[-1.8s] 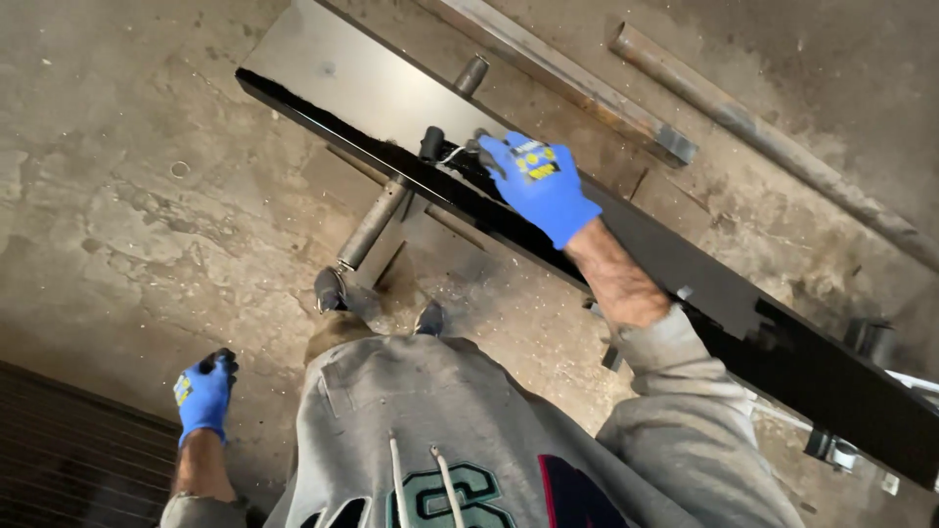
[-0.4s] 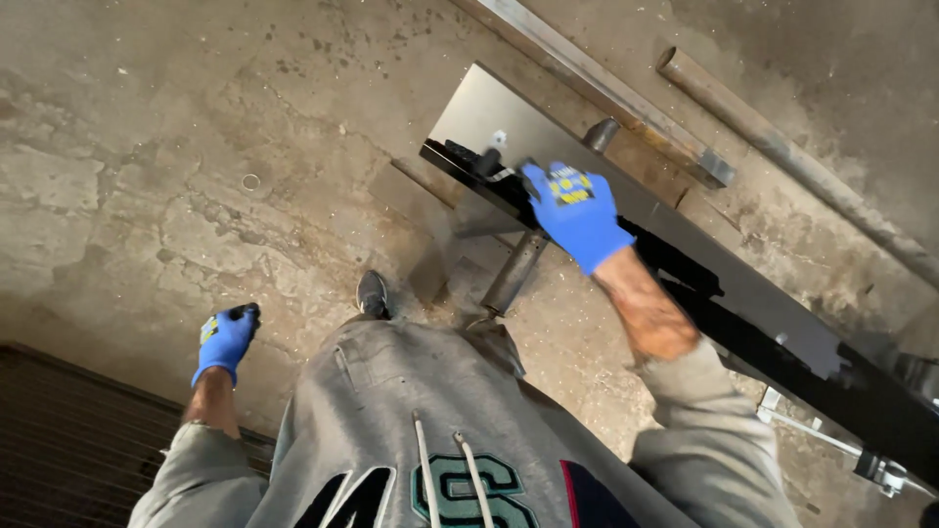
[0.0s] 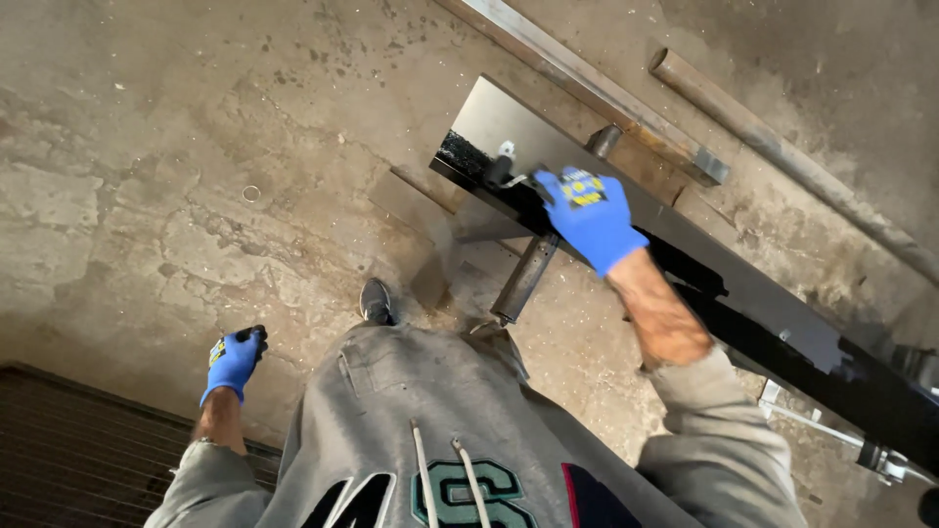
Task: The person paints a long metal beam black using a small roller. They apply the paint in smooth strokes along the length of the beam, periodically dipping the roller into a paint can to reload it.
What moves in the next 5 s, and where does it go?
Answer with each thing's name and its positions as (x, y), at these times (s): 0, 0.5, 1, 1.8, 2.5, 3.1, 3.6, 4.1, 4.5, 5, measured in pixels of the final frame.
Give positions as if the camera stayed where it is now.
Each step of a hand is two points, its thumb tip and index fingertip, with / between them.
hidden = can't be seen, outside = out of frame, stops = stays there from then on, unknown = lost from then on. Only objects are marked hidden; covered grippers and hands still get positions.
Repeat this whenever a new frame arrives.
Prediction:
small black paint roller: (509, 177) (494, 163) (504, 155) (529, 158) (558, 167) (600, 190) (509, 111) (569, 141) (558, 127) (508, 90)
left hand: (262, 327)/(265, 334) (261, 318)/(262, 324) (277, 319)/(281, 322) (305, 324)/(307, 327) (304, 330)/(308, 334) (295, 353)/(300, 359) (286, 332)/(289, 332) (303, 340)/(307, 338) (289, 350)/(294, 354) (286, 353)/(291, 353)
right hand: (546, 198)/(537, 173) (527, 188)/(521, 180) (551, 181)/(542, 160) (572, 175)/(560, 158) (598, 186)/(584, 170) (636, 205)/(627, 186) (541, 117)/(534, 116) (601, 154)/(591, 141) (593, 129)/(581, 124) (546, 88)/(536, 81)

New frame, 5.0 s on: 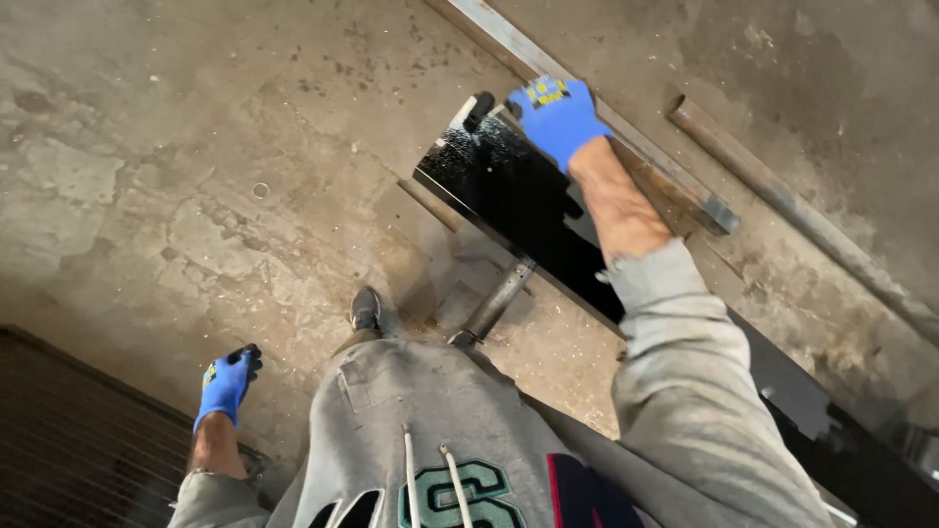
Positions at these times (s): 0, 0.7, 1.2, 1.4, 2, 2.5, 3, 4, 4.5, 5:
small black paint roller: (490, 111) (646, 244) (513, 125) (517, 127) (497, 110) (520, 171) (490, 135) (478, 113) (469, 108) (444, 137)
left hand: (252, 347)/(259, 348) (264, 348)/(271, 350) (249, 369)/(257, 373) (252, 365)/(260, 368) (249, 381)/(258, 381) (241, 379)/(251, 380) (234, 380)/(243, 380) (240, 373)/(248, 372) (242, 387)/(250, 384) (257, 407)/(265, 405)
right hand: (526, 113)/(519, 105) (680, 251)/(672, 243) (551, 134)/(545, 132) (553, 140)/(542, 121) (533, 126)/(525, 108) (557, 197)/(551, 170) (525, 157)/(520, 132) (513, 146)/(509, 119) (501, 128)/(499, 114) (482, 164)/(471, 144)

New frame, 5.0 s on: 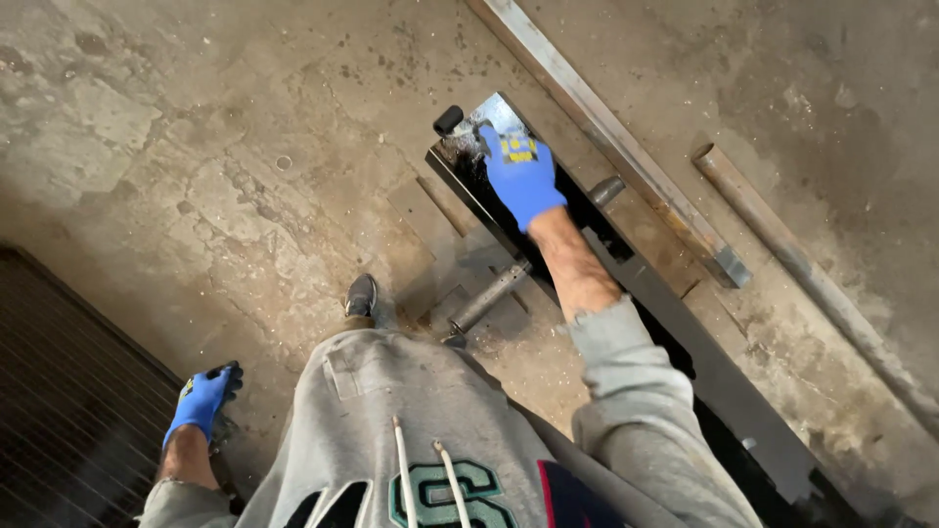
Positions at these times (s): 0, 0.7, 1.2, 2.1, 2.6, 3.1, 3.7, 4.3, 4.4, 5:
small black paint roller: (461, 126) (476, 135) (483, 136) (490, 139) (476, 118) (522, 107) (619, 251) (530, 133) (552, 157) (691, 322)
left hand: (233, 364)/(242, 365) (243, 337)/(251, 338) (249, 330)/(257, 328) (247, 338)/(255, 337) (249, 347)/(257, 344) (237, 361)/(246, 358) (262, 336)/(270, 337) (242, 335)/(250, 335) (242, 331)/(249, 332) (326, 326)/(329, 328)
right hand: (493, 159)/(486, 138) (509, 163)/(505, 147) (510, 154)/(506, 150) (516, 154)/(512, 143) (507, 135)/(502, 126) (553, 129)/(553, 110) (651, 279)/(643, 257) (565, 156)/(558, 139) (583, 176)/(578, 156) (730, 359)/(725, 347)

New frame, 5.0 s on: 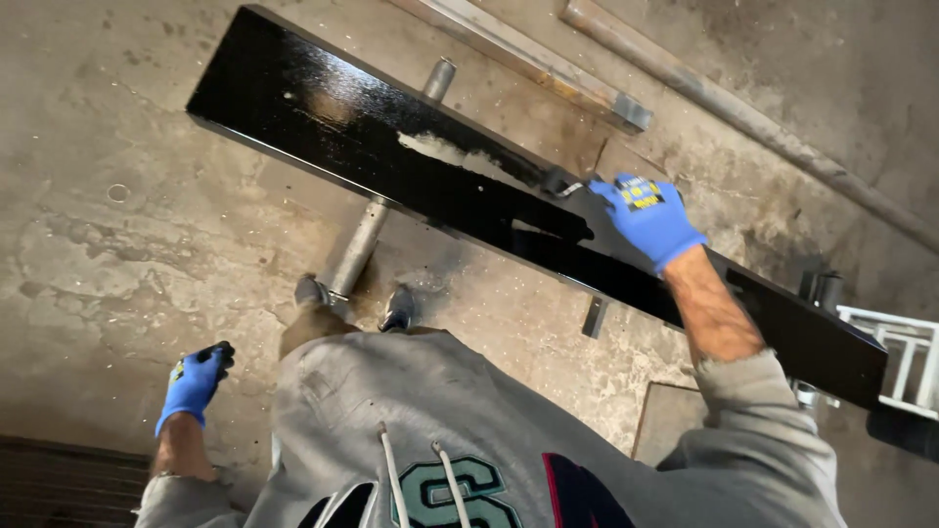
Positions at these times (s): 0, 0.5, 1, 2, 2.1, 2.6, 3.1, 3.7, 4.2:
small black paint roller: (566, 186) (403, 84) (608, 216) (562, 192) (590, 212) (392, 107) (506, 184) (335, 109) (449, 168)
left hand: (223, 346)/(231, 347) (179, 390)/(189, 386) (231, 360)/(240, 361) (237, 384)/(246, 382) (260, 381)/(268, 381) (220, 410)/(232, 410) (233, 409)/(241, 405) (198, 389)/(209, 383) (205, 383)/(217, 380)
right hand: (613, 207)/(605, 197) (450, 94)/(436, 84) (652, 237)/(645, 223) (605, 207)/(588, 195) (633, 226)/(619, 212) (439, 114)/(419, 100) (545, 193)/(528, 179) (390, 122)/(368, 101) (498, 185)/(469, 162)

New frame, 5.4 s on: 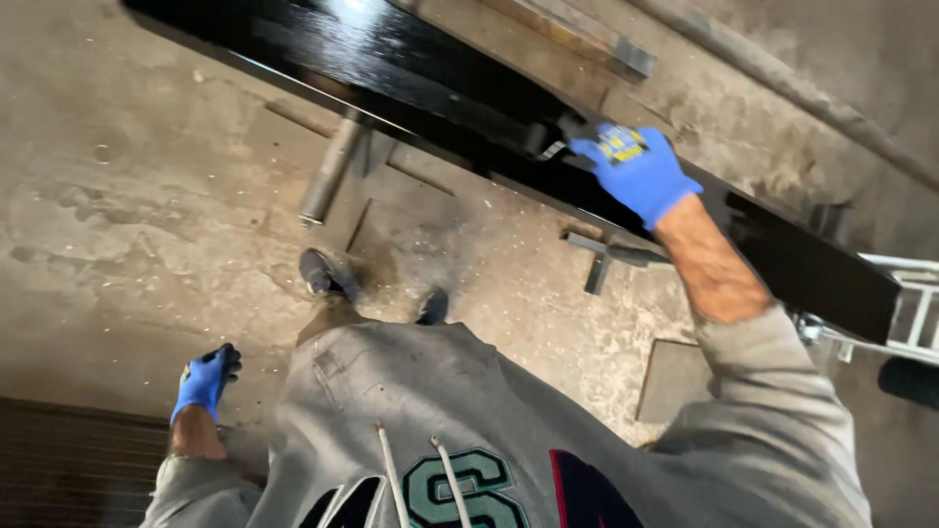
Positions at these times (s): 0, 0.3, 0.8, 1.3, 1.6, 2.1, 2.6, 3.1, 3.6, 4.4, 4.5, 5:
small black paint roller: (549, 147) (622, 185) (499, 125) (652, 201) (503, 101) (662, 189) (446, 57) (663, 167) (484, 89) (596, 159) (538, 125) (565, 130)
left hand: (230, 340)/(239, 347) (270, 343)/(278, 345) (235, 329)/(244, 333) (292, 321)/(300, 324) (274, 334)/(282, 341) (275, 335)/(283, 338) (244, 348)/(254, 347) (273, 330)/(281, 334) (251, 343)/(261, 343) (247, 323)/(257, 326) (246, 324)/(254, 332) (270, 315)/(277, 320)
right hand: (588, 160)/(576, 153) (667, 204)/(648, 185) (529, 137)/(525, 132) (700, 218)/(684, 207) (532, 103)/(546, 103) (705, 203)/(692, 189) (487, 50)/(498, 42) (705, 172)/(700, 172) (537, 96)/(522, 87) (636, 165)/(638, 163) (564, 126)/(581, 137) (601, 147)/(592, 136)

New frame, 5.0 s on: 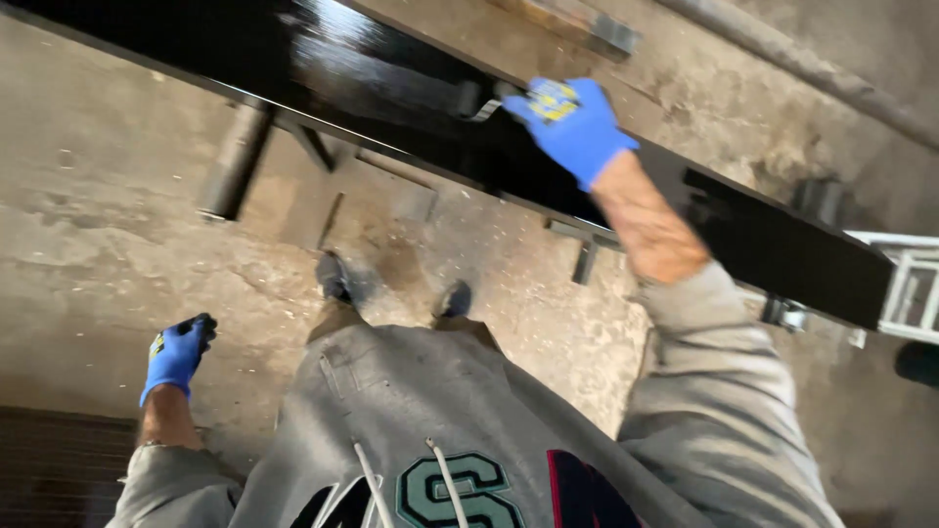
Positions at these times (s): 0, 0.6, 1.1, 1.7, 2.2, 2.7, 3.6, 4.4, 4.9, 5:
small black paint roller: (483, 106) (596, 146) (669, 176) (677, 200) (679, 202) (688, 205) (635, 178) (673, 200) (700, 210) (720, 216)
left hand: (208, 318)/(219, 322) (311, 354)/(318, 358) (288, 317)/(295, 320) (318, 306)/(321, 308) (419, 425)/(424, 421) (413, 420)/(415, 415) (436, 415)/(439, 409) (438, 410)/(439, 403) (439, 416)/(442, 411) (442, 418)/(444, 411)
right hand: (523, 124)/(514, 111) (650, 167)/(626, 154) (717, 192)/(706, 176) (733, 213)/(722, 187) (724, 213)/(703, 209) (738, 211)/(716, 209) (668, 181)/(667, 174) (718, 200)/(703, 183) (748, 211)/(737, 200) (767, 218)/(748, 213)

